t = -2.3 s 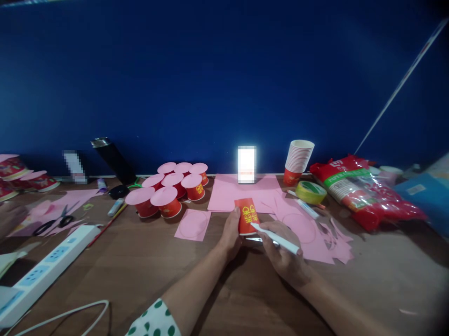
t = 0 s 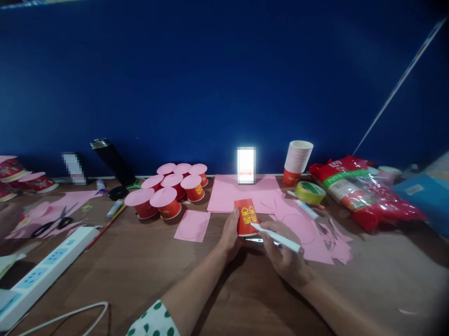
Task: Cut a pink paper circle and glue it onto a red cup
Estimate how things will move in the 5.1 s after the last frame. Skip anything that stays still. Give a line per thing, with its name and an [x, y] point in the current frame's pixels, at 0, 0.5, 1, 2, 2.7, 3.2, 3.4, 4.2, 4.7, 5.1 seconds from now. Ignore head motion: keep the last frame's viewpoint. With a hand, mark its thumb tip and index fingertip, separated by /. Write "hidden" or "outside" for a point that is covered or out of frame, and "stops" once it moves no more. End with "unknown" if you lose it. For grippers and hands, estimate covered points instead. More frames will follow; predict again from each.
white marker pen: [278, 238] [279, 238] [281, 236] [283, 234] [292, 230] [282, 232] [276, 231] [270, 228] [267, 230] [265, 231]
right hand: [265, 233]/[260, 230] [266, 232]/[263, 229] [268, 230]/[265, 228] [271, 229]/[266, 230] [280, 224]/[274, 225] [272, 223]/[265, 220] [269, 224]/[263, 217] [266, 223]/[260, 215] [264, 224]/[259, 215] [262, 225]/[257, 216]

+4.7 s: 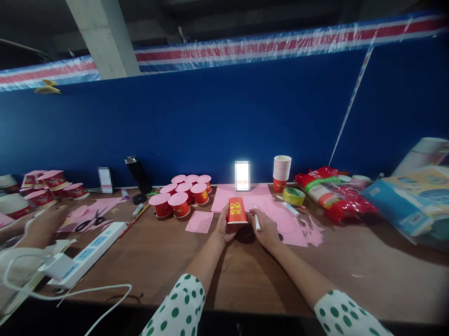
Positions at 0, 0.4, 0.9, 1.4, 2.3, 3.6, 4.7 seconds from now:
white marker pen: [257, 221] [256, 223] [255, 224] [257, 224] [266, 217] [257, 223] [257, 222]
left hand: [231, 203]/[241, 206] [229, 203]/[240, 205] [228, 204]/[237, 204] [226, 206]/[234, 206] [227, 205]/[234, 205] [229, 206]/[234, 207] [226, 207]/[231, 204]

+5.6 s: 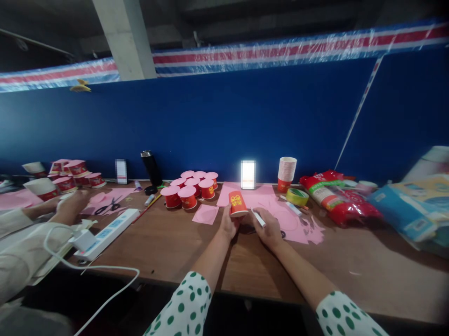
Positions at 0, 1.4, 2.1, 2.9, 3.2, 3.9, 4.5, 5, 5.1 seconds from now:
white marker pen: [258, 217] [271, 208] [269, 215] [268, 216] [268, 214] [265, 215] stops
right hand: [254, 216]/[252, 211] [266, 203]/[263, 204] [263, 208]/[261, 210] [262, 210]/[260, 207] [262, 209]/[261, 209] [257, 210]/[256, 214] stops

